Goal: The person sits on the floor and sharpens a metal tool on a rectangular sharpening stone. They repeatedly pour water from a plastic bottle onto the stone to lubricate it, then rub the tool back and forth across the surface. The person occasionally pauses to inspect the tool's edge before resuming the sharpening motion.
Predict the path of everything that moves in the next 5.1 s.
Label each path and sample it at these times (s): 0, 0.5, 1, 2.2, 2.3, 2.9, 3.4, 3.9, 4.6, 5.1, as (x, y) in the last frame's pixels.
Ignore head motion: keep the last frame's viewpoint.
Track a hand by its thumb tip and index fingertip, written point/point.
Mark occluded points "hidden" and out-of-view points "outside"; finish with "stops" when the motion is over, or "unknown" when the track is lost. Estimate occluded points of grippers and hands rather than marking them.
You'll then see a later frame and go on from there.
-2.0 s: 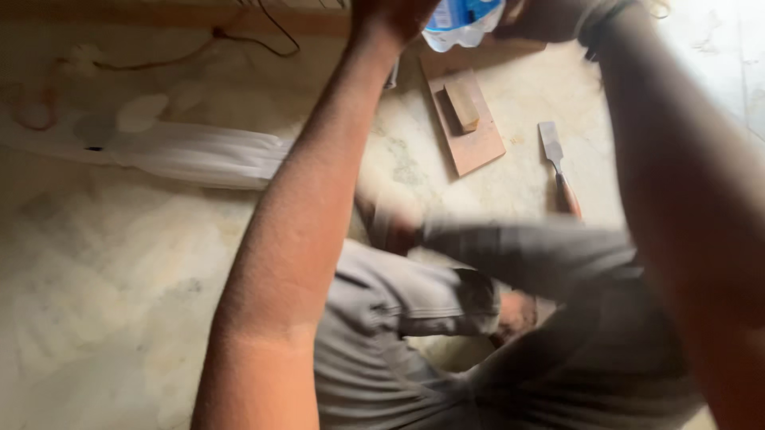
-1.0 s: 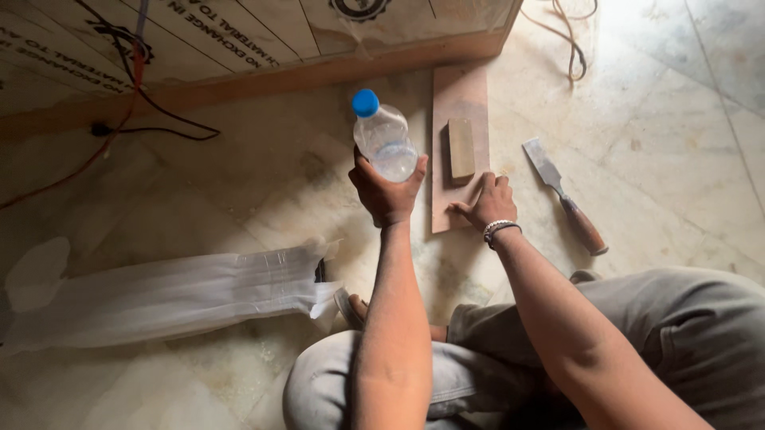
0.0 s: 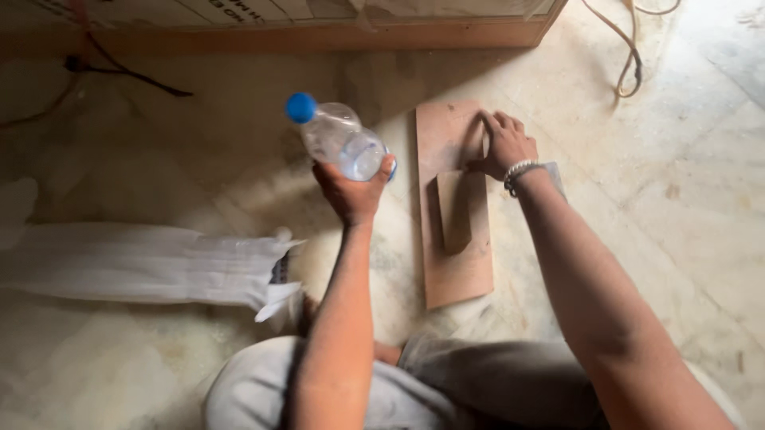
clear plastic water bottle with blue label: (342, 141) (347, 165) (343, 155) (322, 127) (318, 130) (440, 153) (546, 129) (531, 150) (459, 190) (440, 218)
blue bottle cap: (300, 107) (292, 119) (268, 113) (270, 95) (265, 99) (436, 118) (573, 87) (595, 95) (534, 176) (507, 197)
reddish plywood board: (454, 205) (450, 230) (449, 187) (452, 179) (451, 178) (474, 182) stops
rectangular sharpening stone: (454, 209) (450, 228) (456, 167) (453, 173) (454, 174) (467, 176) stops
dark-bladed chisel with wooden handle: hidden hidden hidden hidden hidden hidden (369, 170) (372, 186) stops
left hand: (391, 155)/(320, 140) (406, 191)/(325, 170) (414, 184)/(328, 169) (373, 137)/(302, 130) (370, 140)/(300, 134) (463, 197)/(404, 142) (376, 165)/(368, 165) (421, 146)/(396, 121) (474, 219)/(466, 166) (443, 251)/(448, 205)
right hand: (469, 167)/(485, 107) (464, 320)/(506, 263) (462, 245)/(484, 199) (461, 270)/(488, 243) (470, 269)/(496, 240) (425, 201)/(449, 133) (519, 168)/(547, 112) (501, 191)/(521, 142) (527, 181)/(532, 190) (515, 210)/(495, 182)

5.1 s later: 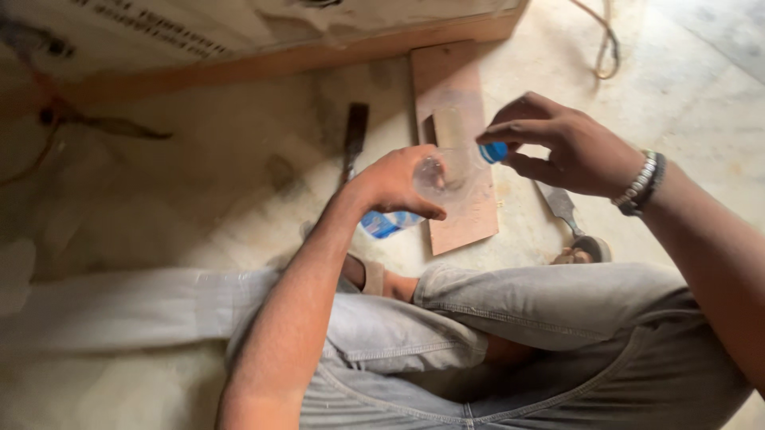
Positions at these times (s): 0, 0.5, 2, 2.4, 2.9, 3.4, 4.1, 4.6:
clear plastic water bottle with blue label: (433, 185) (470, 136) (584, 141) (573, 145) (578, 140) (574, 138) (579, 142) (582, 142)
blue bottle cap: (494, 150) (532, 104) hidden hidden hidden hidden hidden hidden
rectangular sharpening stone: (449, 146) (449, 146) (449, 146) (482, 152) (456, 155) (474, 160) stops
left hand: (440, 216)/(439, 172) (499, 171)/(477, 115) (456, 147)/(459, 113) (511, 172)/(462, 115) (459, 149)/(445, 155) (470, 157)/(450, 151) stops
right hand: (503, 162)/(480, 137) (528, 125)/(516, 80) (546, 172)/(549, 120) (546, 167)/(547, 108) (547, 165)/(555, 105) (542, 169)/(541, 118) (545, 174)/(540, 130) (548, 173)/(539, 131)

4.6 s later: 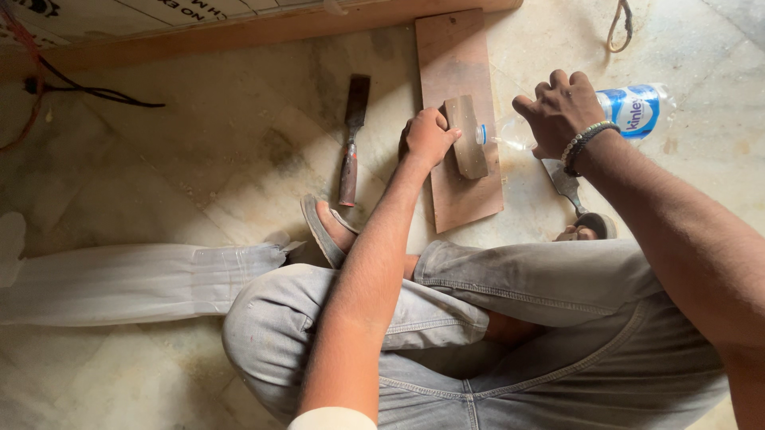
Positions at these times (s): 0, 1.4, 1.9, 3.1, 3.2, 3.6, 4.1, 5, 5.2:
clear plastic water bottle with blue label: (574, 121) (576, 125) (577, 125) (549, 86) (547, 81) (491, 87) (467, 150) (455, 195) (457, 203)
blue bottle cap: hidden hidden hidden hidden hidden (612, 41) (575, 70) (523, 113) (535, 109)
rectangular sharpening stone: (466, 137) (467, 139) (467, 139) (456, 149) stops
left hand: (459, 134)/(442, 131) (461, 136)/(444, 134) (461, 137)/(445, 135) (492, 115)/(470, 80) (521, 130)/(492, 55) (501, 139)/(488, 63) (475, 186)/(463, 128) (456, 226)/(487, 192) (456, 229)/(492, 203)
right hand: (539, 153)/(531, 109) (541, 156)/(531, 115) (541, 158)/(531, 114) (525, 112)/(556, 38) (521, 106)/(568, 22) (584, 63)/(593, 42) (532, 88)/(511, 91) (539, 119)/(565, 122) (554, 108)/(570, 123)

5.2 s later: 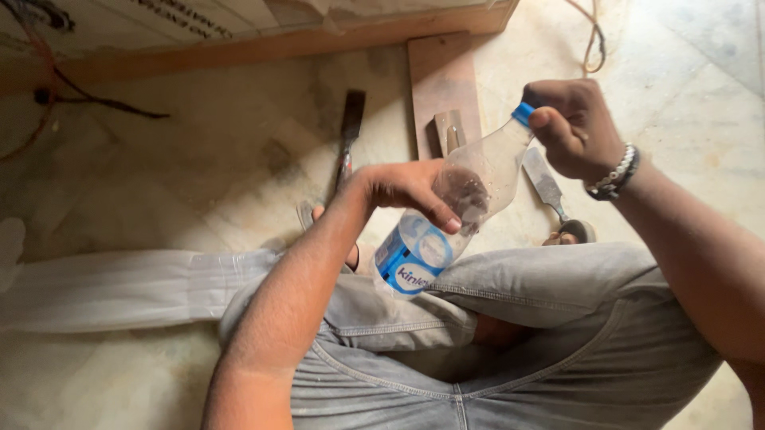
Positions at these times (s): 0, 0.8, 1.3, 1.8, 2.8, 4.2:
clear plastic water bottle with blue label: (454, 203) (513, 132) (635, 51) (622, 50) (622, 82) (622, 82)
blue bottle cap: (525, 115) (558, 48) outside outside (712, 15) hidden
rectangular sharpening stone: (452, 143) (452, 143) (452, 143) (452, 143) (454, 162) (463, 151)
dark-bladed chisel with wooden handle: (348, 146) (348, 146) (350, 144) (353, 143) (532, 131) (508, 151)
left hand: (452, 229)/(486, 206) (484, 176)/(458, 108) (358, 150)/(345, 137) (361, 137)/(353, 140) (488, 201)/(440, 147) (450, 177)/(450, 180)
right hand: (540, 116)/(556, 131) (520, 69)/(513, 73) (652, 3)/(669, 3) outside (533, 77)/(502, 94) (500, 159)/(482, 143)

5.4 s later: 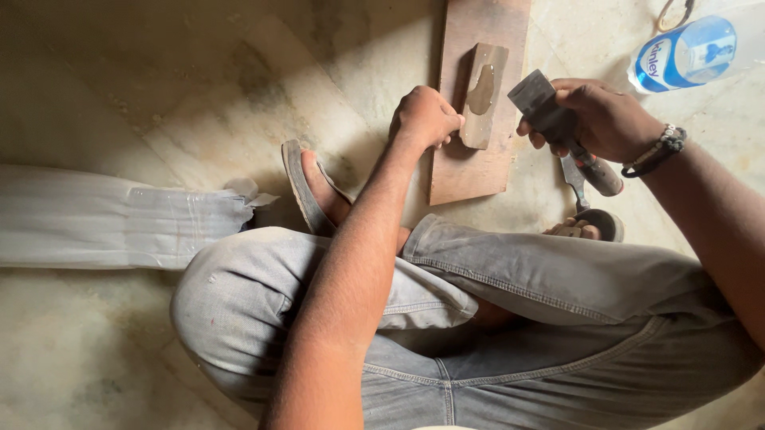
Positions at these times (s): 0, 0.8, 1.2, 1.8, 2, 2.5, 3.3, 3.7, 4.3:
rectangular sharpening stone: (483, 96) (505, 84) stops
dark-bladed chisel with wooden handle: (565, 134) (568, 129) (568, 114) (602, 152) (614, 113) (609, 106) (607, 109) (595, 105) (598, 142)
left hand: (459, 122)/(453, 129) (531, 65)/(504, 56) (498, 117)/(510, 53) (482, 216)/(485, 115) (499, 181)/(497, 76) (500, 178)/(493, 78) (498, 171)/(490, 78) (497, 171)/(486, 79) (487, 191)/(482, 94)
right hand: (565, 90)/(534, 113) (558, 87)/(532, 107) (537, 102)/(519, 85) (503, 140)/(495, 115) (511, 105)/(505, 80) (507, 94)/(505, 78) (507, 99)/(500, 85) (502, 98)/(498, 87) (499, 120)/(493, 106)

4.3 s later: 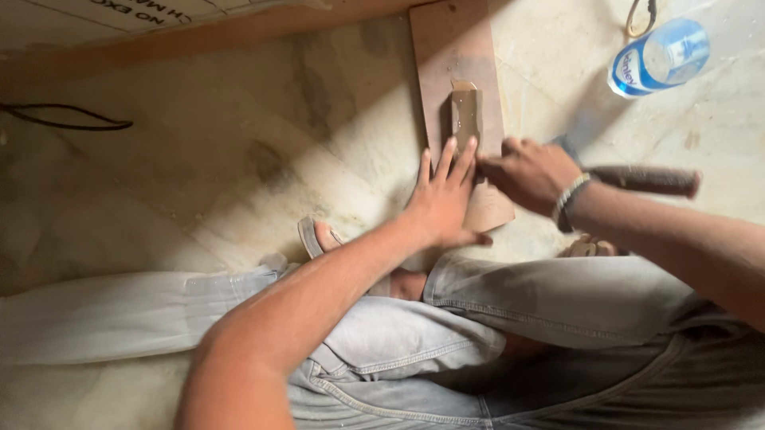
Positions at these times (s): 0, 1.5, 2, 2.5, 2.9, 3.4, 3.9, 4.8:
reddish plywood board: (460, 117) (460, 117) (460, 117) (460, 117) (460, 117) (471, 159) (480, 163) (480, 163)
rectangular sharpening stone: (466, 127) (466, 127) (466, 127) (466, 127) (466, 127) (478, 164) (481, 173) (484, 169)
dark-bladed chisel with wooden handle: (586, 174) (586, 181) (583, 187) (576, 138) (571, 147) (588, 185) (597, 191) (608, 182)
left hand: (489, 235)/(466, 148) (493, 235)/(471, 147) (493, 245)/(468, 154) (491, 209)/(468, 122) (488, 214)/(469, 126) (471, 237)/(465, 146) (463, 220)/(472, 118) (475, 220)/(476, 111)
right hand: (485, 169)/(479, 157) (494, 174)/(483, 154) (487, 181)/(479, 170) (486, 138)/(481, 130) (486, 143)/(481, 130) (497, 179)/(484, 166) (501, 183)/(488, 169) (504, 165)/(493, 157)

